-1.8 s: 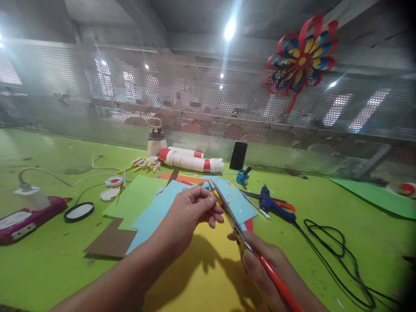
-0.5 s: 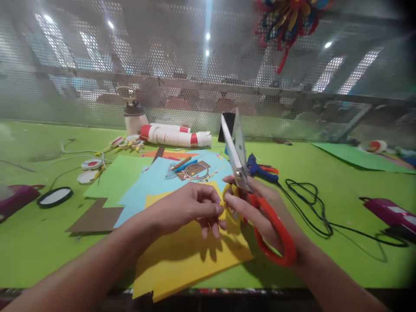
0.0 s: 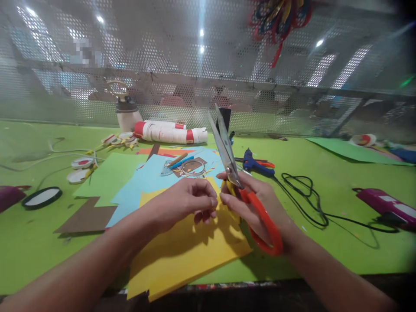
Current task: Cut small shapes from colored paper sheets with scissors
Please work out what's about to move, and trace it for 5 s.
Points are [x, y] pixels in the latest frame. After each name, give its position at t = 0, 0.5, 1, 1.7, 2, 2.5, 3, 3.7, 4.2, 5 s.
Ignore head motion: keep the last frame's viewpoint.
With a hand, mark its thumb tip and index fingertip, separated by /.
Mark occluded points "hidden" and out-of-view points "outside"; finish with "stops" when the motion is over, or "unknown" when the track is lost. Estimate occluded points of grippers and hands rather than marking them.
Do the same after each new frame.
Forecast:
scissors with red and yellow handles: [239, 186] [243, 184] [249, 182] [239, 190] [226, 199] stops
small yellow paper piece: [217, 204] [216, 188] [218, 183] [203, 167] [186, 153] [187, 157] [187, 158] stops
left hand: [223, 204]/[217, 207] [224, 192]/[218, 196] [222, 184]/[217, 190] [205, 167]/[203, 174] [188, 150]/[188, 158] [190, 155]/[187, 161] [189, 157]/[186, 162] [190, 155]/[185, 160] stops
right hand: [223, 197]/[219, 180] [226, 194]/[222, 177] [230, 192]/[226, 174] [219, 194]/[217, 182] [215, 213]/[210, 201] [213, 211]/[204, 201] [215, 211]/[207, 199] [214, 209]/[208, 200] [214, 208]/[210, 202] [214, 207]/[211, 206]

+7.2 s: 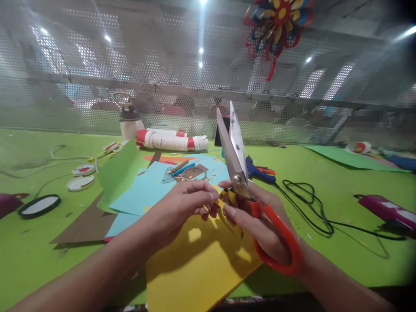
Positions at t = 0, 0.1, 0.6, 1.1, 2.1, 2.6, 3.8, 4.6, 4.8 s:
scissors with red and yellow handles: [244, 192] [244, 193] [237, 192] [243, 187] [258, 195] [263, 203] stops
small yellow paper piece: [218, 199] [218, 201] [209, 212] [208, 191] [203, 191] [170, 156] [134, 220] [147, 207] [143, 202]
large yellow paper sheet: [200, 257] [200, 257] [200, 257] [200, 257] [200, 257] [183, 260] [214, 231] outside outside
stack of colored paper with light blue top: [162, 185] [162, 185] [162, 185] [162, 185] [162, 185] [162, 185] [163, 206] [176, 191] [176, 186]
left hand: [219, 197]/[220, 205] [220, 199]/[218, 207] [221, 197]/[216, 203] [206, 191]/[203, 192] [203, 190]/[198, 189] [170, 158]/[166, 157] [132, 224]/[126, 224] [145, 207]/[136, 210] [142, 203]/[133, 205]
right hand: [228, 207]/[222, 188] [227, 208]/[220, 188] [224, 202]/[219, 186] [231, 181]/[229, 183] [256, 203]/[256, 191] [242, 277]/[209, 252] [245, 252]/[241, 250] outside outside

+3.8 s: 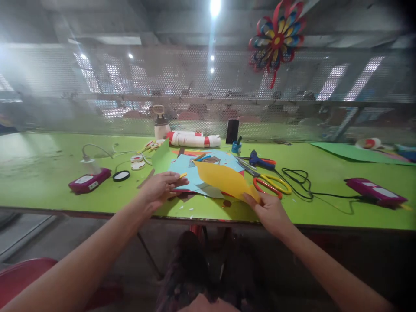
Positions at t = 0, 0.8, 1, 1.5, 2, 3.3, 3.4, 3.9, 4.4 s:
small yellow paper piece: [183, 176] [188, 171] [186, 168] [186, 165] [187, 163] [189, 178] [191, 181] [209, 169] [224, 148]
large yellow paper sheet: [226, 181] [259, 212] [239, 231] [224, 211] [214, 197] stops
stack of colored paper with light blue top: [195, 173] [202, 167] [201, 164] [202, 164] [203, 163] [203, 170] [202, 172] [202, 151] [202, 151]
left hand: [182, 178]/[179, 177] [186, 172]/[183, 171] [185, 169]/[182, 168] [185, 165]/[181, 166] [185, 164]/[181, 164] [190, 176]/[185, 178] [192, 179]/[186, 182] [207, 166]/[203, 171] [223, 146]/[219, 150]
right hand: [244, 196]/[243, 201] [292, 238]/[275, 222] [280, 242]/[257, 231] [262, 223]/[242, 213] [245, 201]/[231, 198] [243, 202]/[232, 192] [251, 207]/[240, 198] [271, 187]/[264, 177] [268, 184]/[263, 177]

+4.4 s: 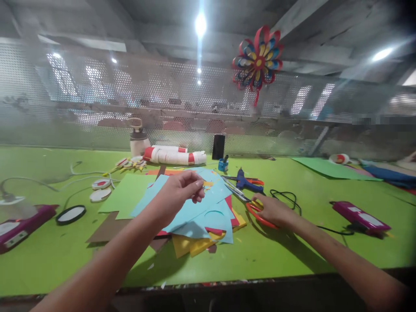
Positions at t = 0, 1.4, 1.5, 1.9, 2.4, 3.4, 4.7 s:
scissors with red and yellow handles: [250, 204] [228, 174] [227, 174] [225, 175] [211, 183] [207, 184] [208, 187]
small yellow paper piece: [207, 185] [214, 192] [213, 193] [213, 190] [192, 166] [196, 171] [196, 172]
left hand: [206, 182]/[201, 187] [214, 187]/[214, 197] [218, 193]/[214, 199] [214, 190]/[208, 196] [192, 167]/[190, 173] [197, 172]/[196, 176] [198, 172]/[196, 177]
right hand: [258, 212]/[252, 202] [218, 192]/[219, 182] [217, 194]/[218, 183] [216, 194]/[216, 184] [217, 207]/[207, 204] [214, 208]/[206, 207] [213, 207]/[206, 213]

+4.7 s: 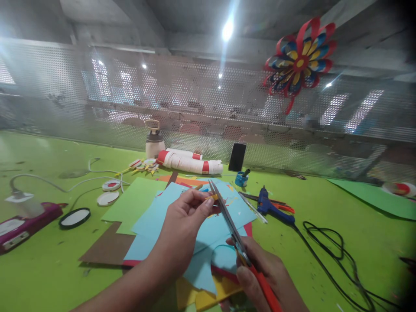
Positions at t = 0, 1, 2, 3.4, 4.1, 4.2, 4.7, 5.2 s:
scissors with red and yellow handles: [243, 252] [243, 252] [244, 254] [260, 232] [283, 300] stops
small yellow paper piece: [214, 197] [214, 197] [214, 198] [205, 197] [226, 228] [227, 230] [229, 223] [231, 231]
left hand: [217, 199]/[214, 203] [218, 199]/[214, 204] [216, 200]/[213, 204] [205, 194]/[201, 195] [236, 241]/[225, 238] [236, 239]/[225, 238] [234, 231]/[227, 230] [237, 237]/[233, 239]
right hand: [238, 262]/[223, 257] [236, 263]/[227, 264] [235, 265]/[227, 264] [259, 235]/[258, 226] [231, 230]/[227, 228] [229, 233]/[227, 235] [231, 230]/[231, 234] [233, 236]/[232, 240]

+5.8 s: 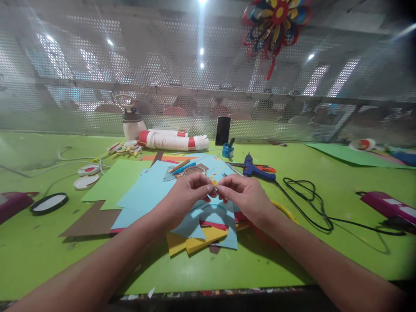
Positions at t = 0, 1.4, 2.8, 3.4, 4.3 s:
left hand: [217, 187]/[214, 191] [223, 192]/[221, 203] [224, 193]/[218, 202] [224, 194]/[217, 201] [217, 187]/[215, 196]
right hand: [217, 189]/[217, 193] [220, 179]/[221, 192] [218, 183]/[221, 195] [218, 187]/[219, 194] [219, 188]/[219, 193]

